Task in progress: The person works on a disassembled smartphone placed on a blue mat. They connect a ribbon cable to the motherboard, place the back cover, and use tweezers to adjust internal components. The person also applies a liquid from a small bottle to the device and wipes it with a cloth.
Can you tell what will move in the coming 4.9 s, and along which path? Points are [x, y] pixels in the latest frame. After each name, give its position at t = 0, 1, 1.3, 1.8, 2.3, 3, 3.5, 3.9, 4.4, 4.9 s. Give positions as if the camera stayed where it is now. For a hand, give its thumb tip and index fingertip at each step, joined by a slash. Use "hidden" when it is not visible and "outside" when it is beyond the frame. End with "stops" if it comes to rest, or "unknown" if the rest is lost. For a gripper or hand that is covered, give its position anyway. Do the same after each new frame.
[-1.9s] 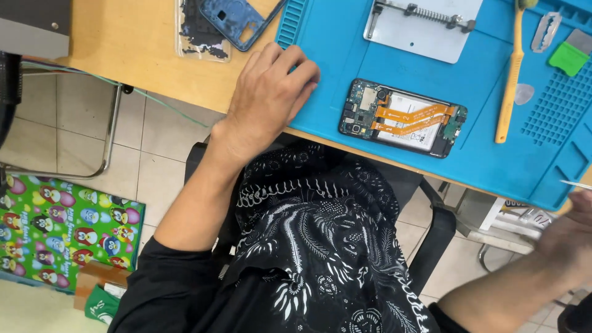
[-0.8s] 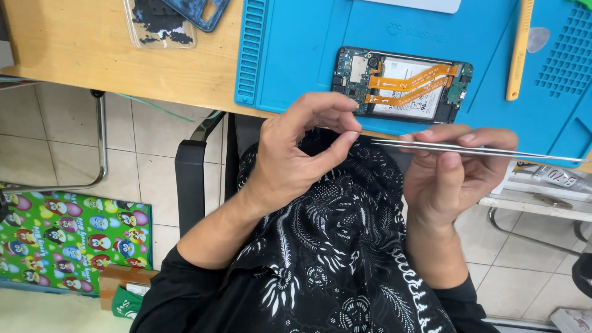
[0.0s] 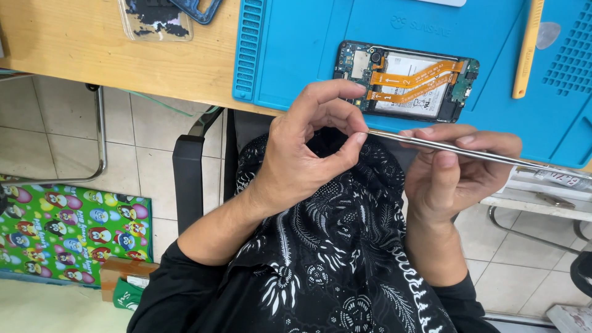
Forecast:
metal tweezers: [467, 153] [502, 116] [489, 119] [481, 105] [477, 103] [474, 104] [473, 110] stops
left hand: [364, 136]/[359, 92] [348, 115]/[345, 73] [363, 111]/[367, 80] [369, 86]/[369, 78] [370, 83]/[366, 79] [368, 84]/[367, 76] [355, 93]/[364, 89] stops
right hand: [448, 151]/[467, 144] [480, 110]/[491, 108] [454, 99]/[465, 103] [451, 86]/[455, 96] [448, 84]/[451, 94] [448, 84]/[451, 96] [445, 88]/[447, 99] stops

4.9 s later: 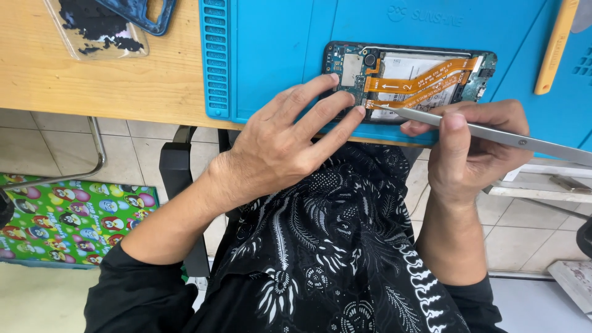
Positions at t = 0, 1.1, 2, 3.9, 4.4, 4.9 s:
metal tweezers: [487, 133] [485, 136] [485, 135] [526, 190] [445, 242] [452, 186]
stained white cloth: hidden hidden hidden outside [350, 154] [381, 91]
left hand: [343, 116]/[358, 109] [333, 110]/[347, 102] [321, 94]/[338, 84] outside [316, 141]/[317, 119] [362, 121]/[381, 114]
right hand: [454, 108]/[456, 115] [447, 106]/[448, 117] [449, 109]/[449, 117] [524, 208]/[552, 177] [452, 267]/[440, 232] [448, 215]/[435, 182]

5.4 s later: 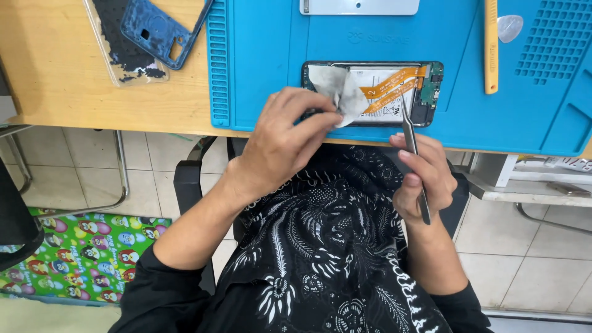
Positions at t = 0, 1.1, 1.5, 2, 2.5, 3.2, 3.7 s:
metal tweezers: [414, 159] [382, 166] [381, 166] [382, 166] [390, 168] [423, 147] [419, 147]
stained white cloth: [339, 91] [342, 76] [344, 75] [337, 64] [339, 92] [246, 47] [246, 47]
left hand: [332, 124]/[336, 118] [327, 88]/[325, 95] [326, 84]/[326, 91] [323, 68]/[321, 73] [318, 115]/[337, 110] [318, 124]/[341, 107] [330, 121]/[333, 114]
right hand: [413, 178]/[402, 155] [376, 162]/[369, 151] [377, 161]/[369, 148] [377, 160]/[369, 148] [383, 162]/[376, 146] [419, 166]/[417, 141] [414, 160]/[415, 139]

